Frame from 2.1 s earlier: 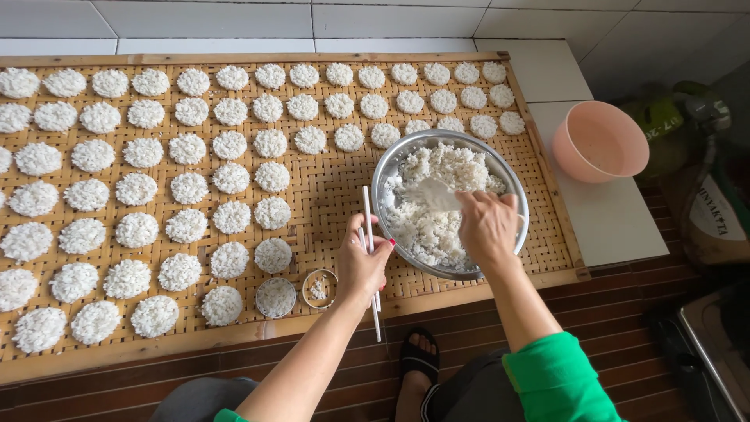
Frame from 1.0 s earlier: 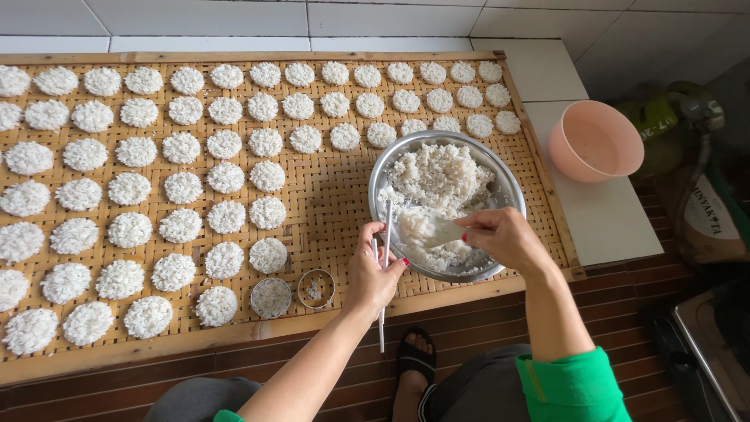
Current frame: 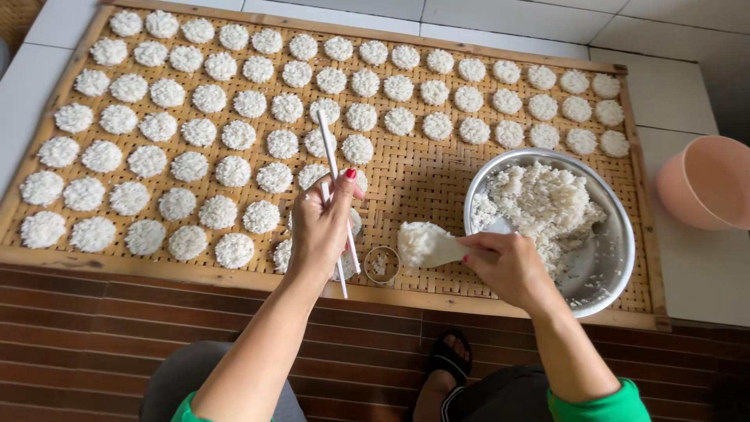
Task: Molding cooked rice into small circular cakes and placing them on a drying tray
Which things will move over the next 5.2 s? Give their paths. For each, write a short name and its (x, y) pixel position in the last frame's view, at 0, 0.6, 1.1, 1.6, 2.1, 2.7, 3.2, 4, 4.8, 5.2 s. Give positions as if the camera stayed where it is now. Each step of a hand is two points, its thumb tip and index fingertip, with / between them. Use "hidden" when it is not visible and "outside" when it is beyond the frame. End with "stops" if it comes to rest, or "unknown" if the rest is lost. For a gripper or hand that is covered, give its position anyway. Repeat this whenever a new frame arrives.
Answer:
white rice paddle: (445, 247) (413, 247) (407, 242) (407, 238) (406, 240) (406, 242) (418, 235) (494, 229) stops
white chopstick: (335, 244) (340, 230) (351, 245) (356, 247) (366, 249) (357, 244) (362, 249) (375, 246) (352, 244) (348, 242)
white chopstick: (339, 188) (344, 218) (348, 234) (353, 237) (364, 240) (355, 233) (360, 238) (379, 226) (427, 249) (425, 245)
left hand: (349, 176)/(358, 201) (361, 219)/(363, 222) (366, 237)/(368, 241) (370, 242)/(373, 246) (382, 244)/(388, 242) (372, 232)/(380, 230) (373, 246)/(377, 250) (381, 238)/(381, 246) (377, 223)/(377, 221) (373, 221)/(369, 233)
right hand: (468, 261)/(461, 246) (433, 258)/(425, 246) (428, 254)/(421, 243) (430, 250)/(423, 239) (428, 255)/(422, 243) (433, 251)/(424, 245) (447, 250)/(438, 238) (489, 223)/(484, 212) (444, 240)/(434, 240) (451, 235)/(437, 236)

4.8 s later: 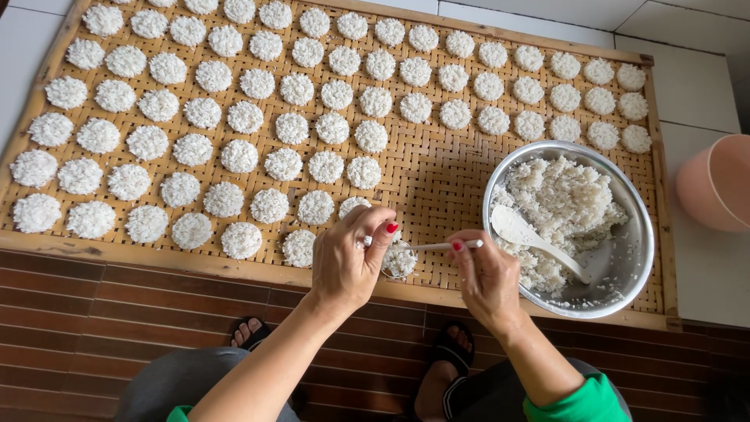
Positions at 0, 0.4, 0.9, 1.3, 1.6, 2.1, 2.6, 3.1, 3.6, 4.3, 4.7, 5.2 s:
white chopstick: (443, 246) (442, 243) (438, 238) (445, 231) (436, 228) (442, 243) (435, 232) (444, 234) (432, 230) (440, 243) (434, 243) (426, 249)
left hand: (395, 221)/(393, 217) (389, 217)/(383, 229) (382, 211)/(384, 233) (380, 214)/(381, 234) (380, 215)/(379, 235) (391, 225)/(386, 247) (380, 212)/(378, 234) (377, 216)/(378, 235) (379, 213)/(380, 231) (389, 222)/(383, 247) (393, 226)/(381, 248) (384, 222)/(375, 246)
right hand: (462, 238)/(450, 237) (470, 233)/(455, 233) (471, 227)/(454, 229) (476, 222)/(459, 221) (463, 221)/(451, 223) (475, 230)/(457, 232) (464, 219)/(451, 224) (476, 222)/(458, 223) (464, 221)/(448, 221) (474, 229)/(456, 233) (464, 228)/(446, 233) (455, 230)/(441, 237)

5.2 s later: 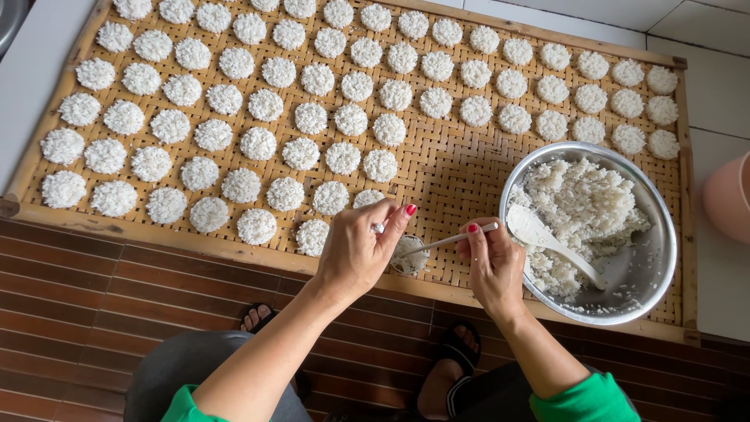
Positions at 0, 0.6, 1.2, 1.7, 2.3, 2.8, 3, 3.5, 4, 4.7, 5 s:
white chopstick: (379, 229) (386, 232) (394, 239) (393, 237) (410, 251) (426, 264) (424, 263) (403, 255) (397, 247) (388, 241) (387, 239)
white chopstick: (445, 241) (451, 242) (477, 244) (479, 241) (486, 239) (484, 235) (481, 235) (482, 235) (465, 238) stops
left hand: (408, 210)/(396, 234) (417, 217)/(400, 240) (423, 225)/(408, 251) (427, 221)/(407, 253) (451, 237)/(437, 256) (461, 251)/(445, 266) (459, 249)/(444, 265) (439, 240)/(428, 256) (431, 234)/(415, 256) (423, 225)/(404, 250) (421, 224)/(402, 247)
right hand: (477, 224)/(461, 231) (479, 224)/(462, 233) (506, 220)/(489, 229) (509, 220)/(491, 227) (515, 220)/(498, 224) (502, 220)/(488, 227) (500, 218)/(485, 227) (509, 217)/(489, 223) (490, 220)/(473, 227) stops

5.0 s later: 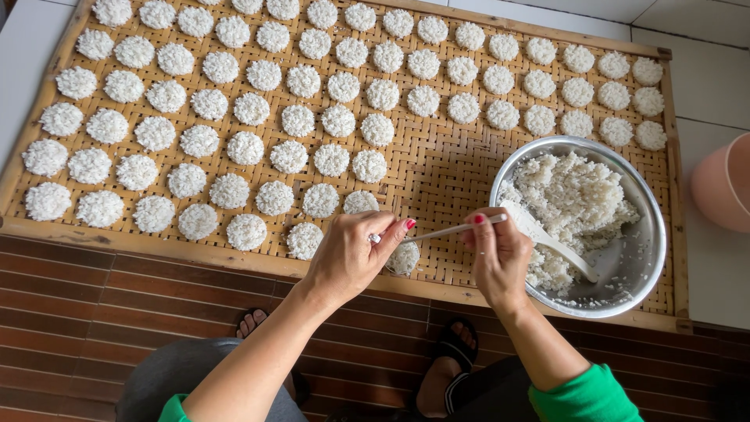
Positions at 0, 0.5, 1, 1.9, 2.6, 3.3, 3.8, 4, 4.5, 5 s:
white chopstick: (375, 238) (376, 237) (375, 239) (376, 236) (377, 237) (378, 238) (380, 238) (380, 239) (385, 242) (403, 259)
white chopstick: (455, 230) (450, 232) (447, 229) (440, 236) (442, 242) (433, 246) (449, 244) (447, 241) (446, 241) (459, 241)
left hand: (408, 221)/(390, 245) (409, 221)/(393, 244) (409, 221)/(392, 242) (409, 219)/(397, 239) (409, 219)/(399, 239) (413, 219)/(400, 239) (412, 220)/(400, 240) (414, 222)/(400, 243) (419, 227)/(405, 249) (435, 248)/(414, 269)
right hand: (482, 212)/(465, 218) (480, 213)/(462, 222) (473, 214)/(458, 220) (465, 221)/(449, 227) (472, 219)/(454, 227) (454, 225)/(441, 234) (474, 221)/(459, 229) (471, 220)/(455, 229) (470, 219)/(455, 228) (469, 224)/(455, 235)

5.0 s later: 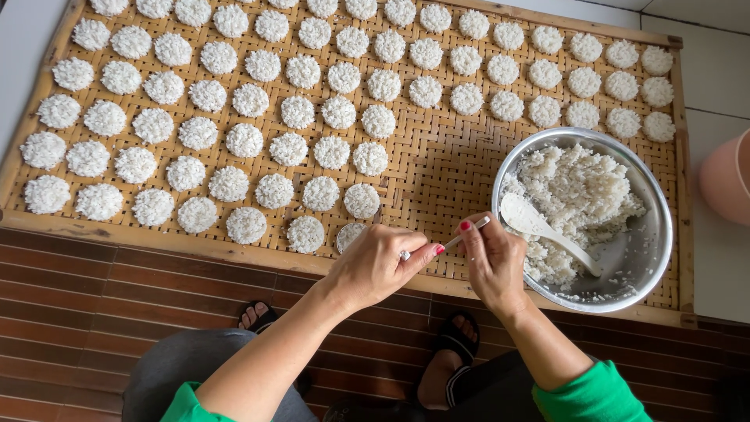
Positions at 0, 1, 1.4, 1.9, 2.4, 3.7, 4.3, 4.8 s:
white chopstick: (404, 254) (417, 267) (417, 266) (421, 270) (403, 256) (421, 270) (421, 267) (395, 250)
left hand: (437, 244)/(416, 265) (446, 257)/(426, 274) (448, 254)/(427, 273) (449, 257)/(432, 274) (435, 243)/(418, 262) (452, 257)/(429, 278) (449, 254)/(428, 272) (428, 234)/(413, 256)

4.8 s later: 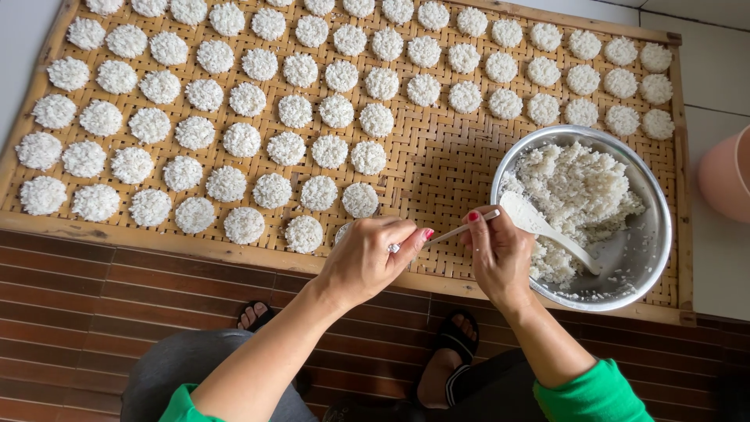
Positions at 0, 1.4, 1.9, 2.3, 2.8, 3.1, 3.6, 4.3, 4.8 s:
left hand: (427, 231)/(412, 254) (426, 229)/(411, 248) (425, 230)/(410, 249) (425, 230)/(409, 249) (426, 229)/(409, 249) (427, 230)/(411, 248) (427, 231)/(408, 248) (427, 219)/(422, 228) (426, 219)/(420, 230)
right hand: (479, 210)/(464, 221) (482, 212)/(469, 222) (494, 211)/(475, 219) (486, 212)/(471, 218) (483, 217)/(468, 222) (478, 226)/(463, 230) (482, 223)/(465, 228) (476, 220)/(465, 223) (476, 222)/(461, 224)

